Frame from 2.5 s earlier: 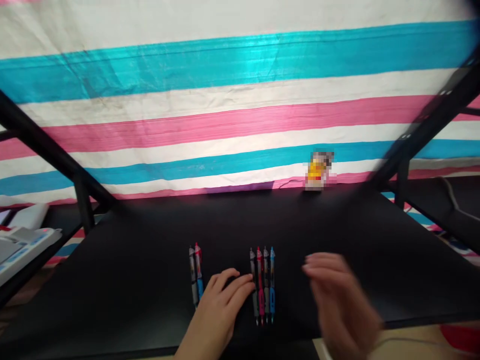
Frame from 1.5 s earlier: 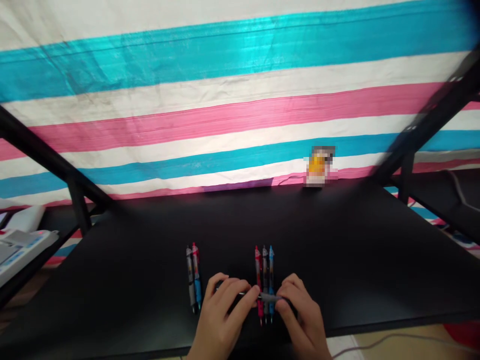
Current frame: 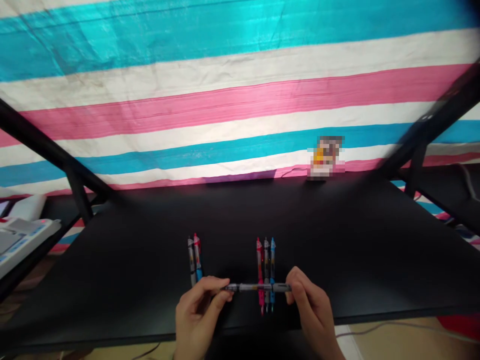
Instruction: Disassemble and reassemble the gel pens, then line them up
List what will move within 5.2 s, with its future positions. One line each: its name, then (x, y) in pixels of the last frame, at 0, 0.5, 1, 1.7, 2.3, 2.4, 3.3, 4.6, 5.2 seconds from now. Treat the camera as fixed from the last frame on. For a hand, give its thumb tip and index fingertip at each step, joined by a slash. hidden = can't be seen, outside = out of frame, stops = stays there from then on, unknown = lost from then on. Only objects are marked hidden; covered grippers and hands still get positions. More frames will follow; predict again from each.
gray and black gel pen: (257, 287) (256, 287) (256, 284) (255, 282) (252, 284) (252, 284) (257, 291) (252, 287) (249, 282)
left hand: (226, 288)/(226, 285) (220, 284)/(222, 284) (218, 283)/(219, 284) (209, 286)/(209, 281) (202, 289)/(200, 287) (203, 291)/(200, 287) (219, 293)/(221, 293) (214, 288)/(217, 286) (209, 280)/(214, 278)
right hand: (294, 281)/(294, 309) (290, 281)/(286, 299) (288, 282)/(282, 280) (302, 285)/(299, 277) (312, 283)/(307, 279) (312, 283)/(307, 280) (290, 300)/(281, 300) (285, 287)/(285, 299) (282, 278)/(285, 302)

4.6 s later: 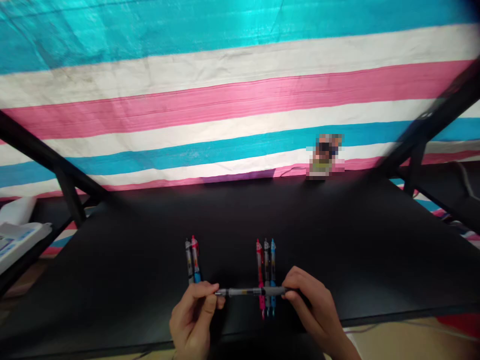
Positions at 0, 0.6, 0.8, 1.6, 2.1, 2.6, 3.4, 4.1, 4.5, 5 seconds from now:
gray and black gel pen: (253, 291) (250, 287) (251, 281) (200, 258) (203, 271) (198, 271) (203, 267) (194, 275) stops
left hand: (213, 293)/(215, 291) (207, 285)/(213, 283) (232, 280)/(217, 264) (194, 242)/(178, 222) (205, 249)/(195, 236) (199, 247)/(188, 232) (200, 245)/(181, 236) (197, 247)/(186, 239) (197, 245)/(180, 240) (196, 244)/(181, 249)
right hand: (286, 290)/(287, 303) (284, 281)/(286, 306) (281, 285)/(285, 307) (282, 285)/(274, 301) (284, 284)/(275, 302) stops

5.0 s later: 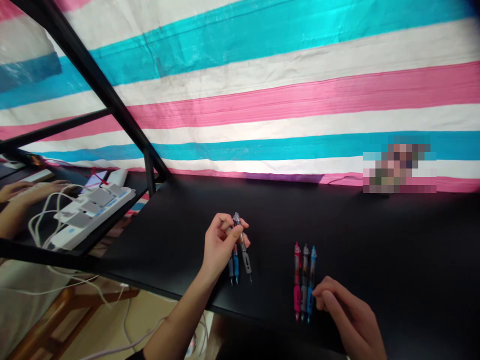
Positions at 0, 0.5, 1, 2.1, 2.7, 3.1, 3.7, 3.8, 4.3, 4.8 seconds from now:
left hand: (244, 225)/(229, 227) (243, 225)/(227, 230) (254, 232)/(242, 214) (259, 266)/(266, 263) (269, 272)/(281, 265) (283, 277)/(294, 284) (281, 271)/(296, 272) (278, 270)/(291, 271) (285, 282)/(284, 270) (264, 273)/(266, 272)
right hand: (323, 291)/(315, 304) (323, 291)/(315, 306) (323, 291)/(315, 304) (344, 286)/(335, 307) (345, 286)/(336, 303) (349, 285)/(337, 302) (326, 286)/(321, 301) (327, 284)/(323, 301) (324, 283)/(318, 292) (332, 289)/(331, 303)

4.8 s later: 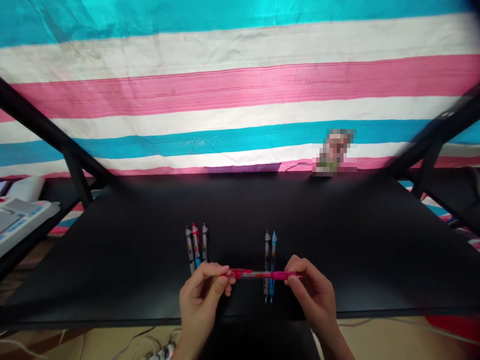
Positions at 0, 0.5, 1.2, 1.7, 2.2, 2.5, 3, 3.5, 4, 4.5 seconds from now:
left hand: (225, 275)/(228, 273) (221, 279)/(223, 277) (211, 281)/(215, 278) (212, 282)/(216, 279) (207, 276)/(210, 272) (205, 276)/(208, 272) (205, 276)/(208, 271) (205, 275)/(210, 271) (210, 275)/(214, 273) (211, 274)/(213, 275)
right hand: (289, 273)/(289, 286) (290, 273)/(286, 279) (290, 275)/(286, 287) (287, 270)/(287, 291) (312, 269)/(308, 268) (321, 269)/(317, 270) (322, 271)/(319, 273) (318, 272)/(316, 275) (316, 270)/(313, 272) (313, 272)/(309, 275)

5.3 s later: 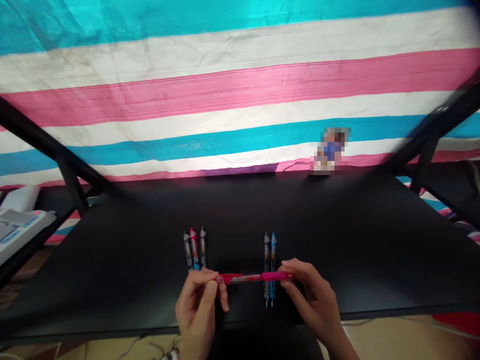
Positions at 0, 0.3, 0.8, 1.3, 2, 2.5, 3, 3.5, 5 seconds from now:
pink gel pen: (253, 278) (254, 281) (252, 279) (250, 280) (248, 272) (224, 260) (204, 258) stops
left hand: (212, 281)/(215, 281) (213, 282)/(217, 281) (213, 281)/(216, 279) (209, 281)/(212, 279) (216, 267)/(210, 253) (219, 244)/(201, 227) (211, 235)/(201, 218) (212, 237)/(201, 217) (233, 257)/(247, 243)
right hand: (285, 281)/(281, 268) (284, 285)/(277, 280) (286, 278)/(283, 264) (285, 278)/(281, 285) (279, 280)/(275, 288) (286, 280)/(276, 275) (291, 275)/(280, 273) (293, 274)/(283, 274) (295, 271)/(287, 273)

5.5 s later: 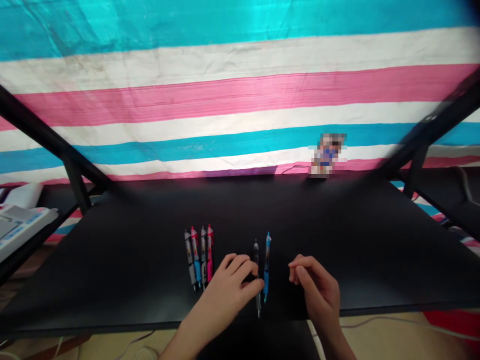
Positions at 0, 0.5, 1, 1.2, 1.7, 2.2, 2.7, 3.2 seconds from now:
left hand: (252, 278)/(261, 286) (246, 271)/(259, 270) (229, 276)/(243, 270) (230, 278)/(241, 277) (218, 278)/(221, 278) (211, 278)/(212, 281) stops
right hand: (297, 265)/(289, 271) (274, 278)/(274, 291) (281, 271)/(280, 292) (278, 274)/(271, 281) (289, 269)/(291, 301) (281, 274)/(276, 288) (282, 272)/(286, 293) (287, 275)/(286, 289)

